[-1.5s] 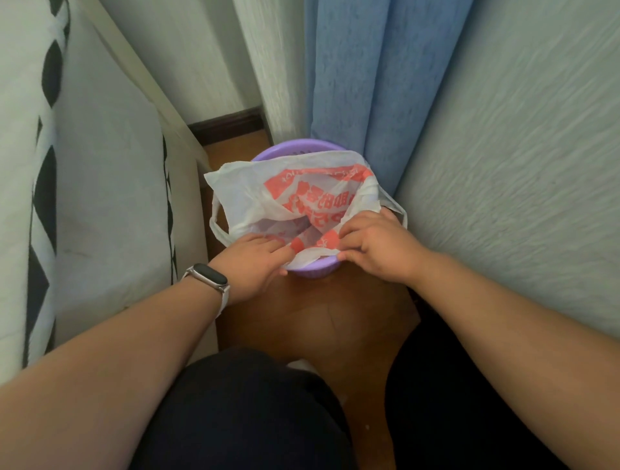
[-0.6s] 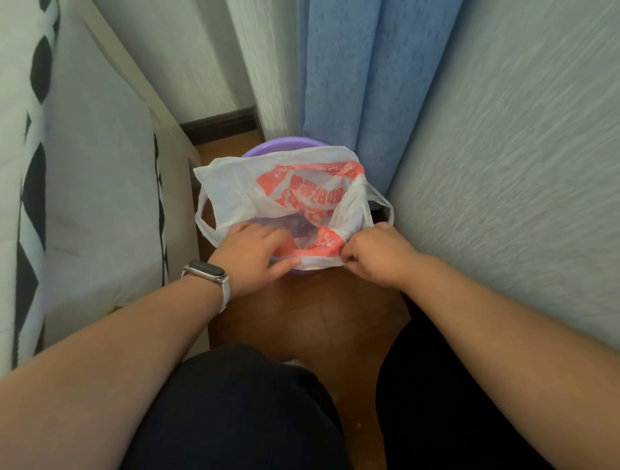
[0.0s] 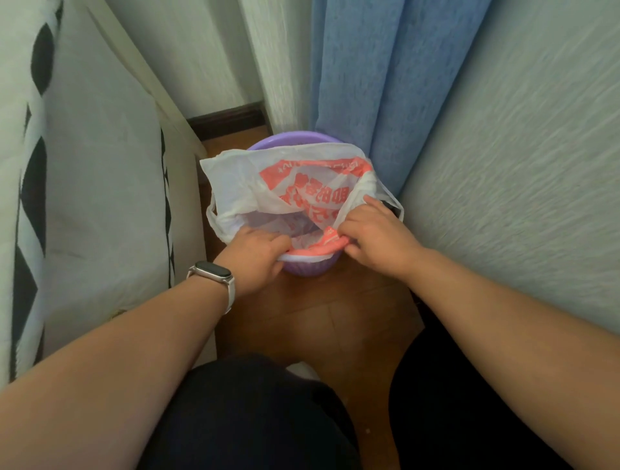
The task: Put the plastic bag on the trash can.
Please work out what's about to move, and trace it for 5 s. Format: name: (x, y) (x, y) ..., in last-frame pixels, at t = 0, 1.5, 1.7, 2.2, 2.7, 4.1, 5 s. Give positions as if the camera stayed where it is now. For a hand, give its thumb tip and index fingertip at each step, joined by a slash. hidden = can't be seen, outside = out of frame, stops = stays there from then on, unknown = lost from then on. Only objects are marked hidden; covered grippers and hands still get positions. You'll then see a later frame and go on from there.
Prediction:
white plastic bag with red print: (295, 199) (301, 228) (301, 225) (306, 222) (298, 205) (324, 175) (325, 159)
purple perforated trash can: (302, 208) (301, 223) (301, 223) (301, 223) (298, 221) (299, 262) (299, 255)
left hand: (282, 256)/(288, 250) (273, 182)/(272, 147) (267, 170)/(266, 147) (286, 189)/(281, 161) (378, 250)/(365, 247) (317, 186)/(328, 171) (306, 140)/(296, 158)
right hand: (347, 246)/(345, 241) (323, 182)/(315, 141) (331, 164)/(331, 152) (333, 181)/(333, 159) (377, 240)/(362, 216) (328, 173)/(341, 181) (353, 146)/(360, 135)

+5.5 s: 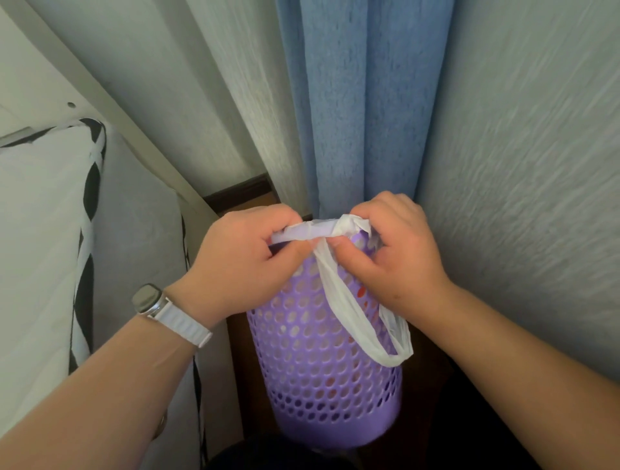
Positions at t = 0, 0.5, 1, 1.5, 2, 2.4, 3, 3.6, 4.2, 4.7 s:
white plastic bag with red print: (325, 235) (324, 238) (314, 239) (310, 231) (326, 224) (334, 236) (332, 220) (327, 232) (321, 242) (308, 218)
purple perforated trash can: (325, 334) (310, 326) (312, 334) (303, 332) (322, 337) (316, 330) (341, 332) (328, 329) (321, 320) (333, 323)
left hand: (310, 230)/(302, 241) (325, 240)/(321, 225) (307, 225)/(306, 224) (313, 227)/(300, 232) (307, 215)/(286, 232) (318, 234)/(322, 223) (307, 221)/(306, 223) (294, 219)/(296, 230) (316, 224)/(320, 215) (285, 207)/(283, 221)
right hand: (333, 231)/(348, 226) (326, 238)/(333, 221) (327, 238)/(326, 238) (331, 233)/(344, 219) (348, 219)/(356, 221) (327, 235)/(335, 228) (346, 216)/(363, 216) (340, 220)/(352, 207) (329, 225)/(351, 231) (350, 201)/(358, 206)

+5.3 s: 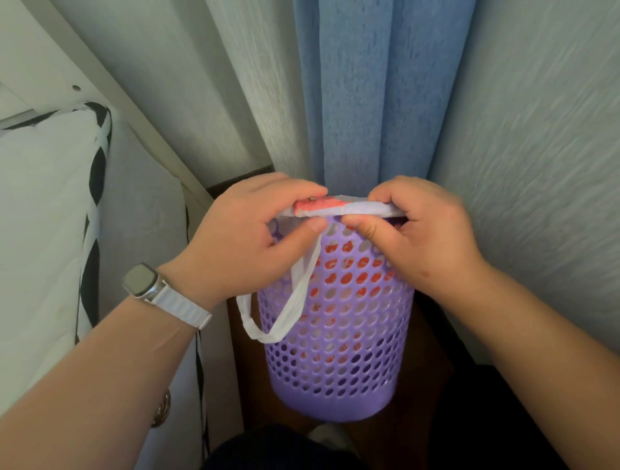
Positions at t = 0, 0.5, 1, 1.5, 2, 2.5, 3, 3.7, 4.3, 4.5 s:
white plastic bag with red print: (325, 206) (323, 202) (326, 193) (335, 215) (328, 203) (317, 211) (317, 206) (332, 214) (329, 208) (333, 205)
purple perforated trash can: (333, 312) (327, 307) (328, 305) (328, 316) (321, 317) (302, 307) (317, 318) (333, 316) (318, 304) (336, 313)
left hand: (320, 209)/(323, 189) (294, 195)/(293, 202) (281, 193)/(284, 199) (342, 216)/(340, 204) (314, 205)/(308, 209) (302, 214)/(300, 215) (311, 214)/(297, 219) (336, 223)/(311, 212) (291, 204)/(301, 210) (294, 208)/(306, 212)
right hand: (346, 209)/(367, 210) (353, 198)/(366, 197) (371, 192)/(378, 181) (340, 220)/(350, 208) (360, 202)/(369, 190) (354, 214)/(360, 218) (351, 213)/(349, 211) (349, 214)/(357, 213) (354, 215)/(359, 206) (359, 204)/(367, 207)

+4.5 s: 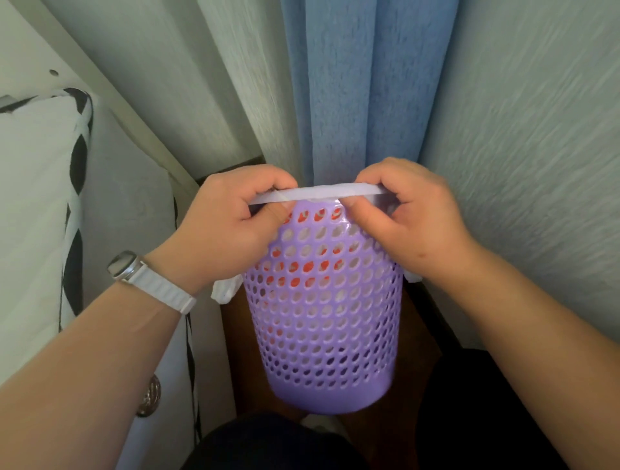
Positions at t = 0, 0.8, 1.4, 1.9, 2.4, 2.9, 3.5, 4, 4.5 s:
white plastic bag with red print: (322, 192) (327, 193) (327, 206) (329, 204) (331, 214) (328, 204) (321, 214) (322, 200) (321, 202)
purple perforated trash can: (325, 300) (320, 297) (310, 298) (318, 305) (316, 301) (332, 305) (314, 302) (327, 306) (308, 304)
left hand: (282, 195)/(294, 199) (282, 191)/(291, 198) (316, 204)/(318, 196) (290, 192)/(293, 201) (320, 214)/(323, 199) (299, 198)/(296, 202) (304, 202)/(299, 210) (293, 191)/(290, 194) (307, 196)/(296, 199)
right hand: (347, 191)/(355, 194) (338, 199)/(352, 190) (323, 209)/(342, 209) (342, 195)/(360, 202) (328, 210)/(351, 213) (348, 194)/(361, 193) (334, 209)/(346, 204) (350, 186)/(366, 194) (327, 210)/(346, 203)

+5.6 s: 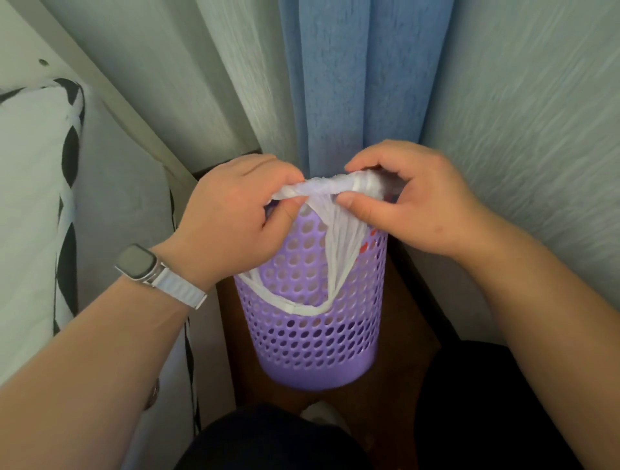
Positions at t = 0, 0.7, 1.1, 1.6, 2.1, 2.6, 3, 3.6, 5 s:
white plastic bag with red print: (331, 199) (326, 210) (313, 194) (311, 195) (318, 195) (310, 193) (315, 177) (317, 185) (319, 179)
purple perforated trash can: (312, 289) (317, 291) (319, 289) (303, 286) (324, 297) (312, 296) (327, 294) (314, 285) (321, 281)
left hand: (299, 182)/(295, 180) (318, 199)/(327, 174) (289, 179)/(291, 183) (283, 182)/(288, 184) (317, 202)/(316, 181) (299, 187)/(295, 194) (285, 174)/(281, 185) (287, 178)/(293, 182) (279, 173)/(284, 180)
right hand: (340, 188)/(347, 174) (326, 194)/(349, 196) (347, 167)/(348, 180) (337, 180)/(340, 190) (336, 193)/(350, 188) (336, 185)/(336, 187) (345, 172)/(356, 180) (338, 183)/(346, 169) (341, 178)/(351, 179)

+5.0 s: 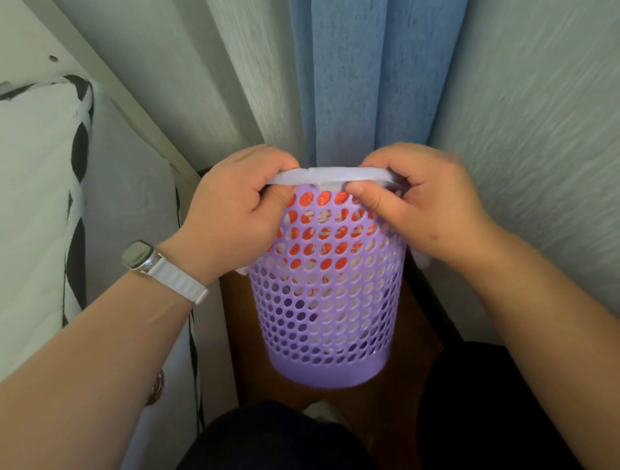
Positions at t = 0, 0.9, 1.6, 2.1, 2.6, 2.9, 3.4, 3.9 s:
white plastic bag with red print: (326, 177) (330, 176) (334, 182) (335, 182) (330, 191) (311, 194) (303, 222) (306, 244)
purple perforated trash can: (326, 279) (328, 282) (324, 283) (335, 285) (323, 284) (312, 269) (313, 258) (310, 256)
left hand: (287, 171)/(291, 179) (294, 178)/(296, 181) (302, 182)/(305, 183) (298, 185)/(302, 183) (303, 189)/(300, 190) (296, 228)/(298, 230) (304, 280)/(306, 276) (322, 314)/(318, 299)
right hand: (349, 177)/(358, 178) (351, 179)/(361, 181) (341, 193)/(352, 170) (350, 183)/(370, 188) (341, 205)/(352, 191) (328, 233)/(349, 225) (341, 271)/(340, 263) (348, 305)/(331, 285)

